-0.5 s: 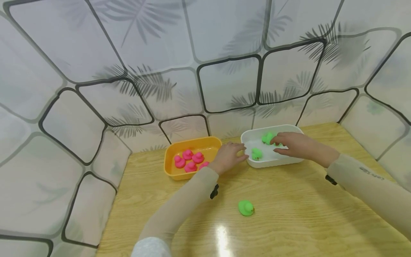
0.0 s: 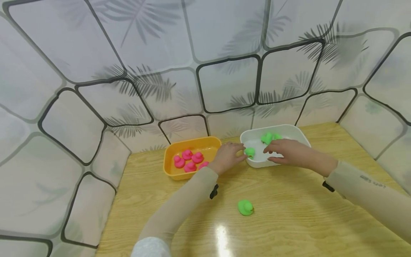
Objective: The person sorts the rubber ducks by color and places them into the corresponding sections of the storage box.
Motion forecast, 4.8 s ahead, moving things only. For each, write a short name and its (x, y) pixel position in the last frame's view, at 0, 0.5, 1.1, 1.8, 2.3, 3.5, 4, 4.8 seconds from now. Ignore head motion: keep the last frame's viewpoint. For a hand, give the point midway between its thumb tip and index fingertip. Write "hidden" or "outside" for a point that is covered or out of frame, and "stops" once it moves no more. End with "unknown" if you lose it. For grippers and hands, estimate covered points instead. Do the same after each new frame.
right hand: (267, 157) (264, 162) (261, 170) (258, 179) (255, 186) (245, 205) (246, 209) (255, 208)

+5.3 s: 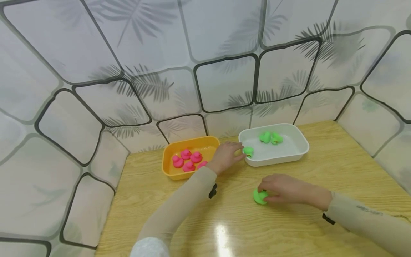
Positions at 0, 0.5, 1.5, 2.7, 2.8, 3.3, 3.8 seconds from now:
green rubber duck: (260, 196) (266, 181) (271, 163) (278, 142) (278, 141) (276, 138) (274, 153)
right hand: (261, 197) (268, 181) (272, 163) (278, 143) (278, 142) (275, 139) unknown

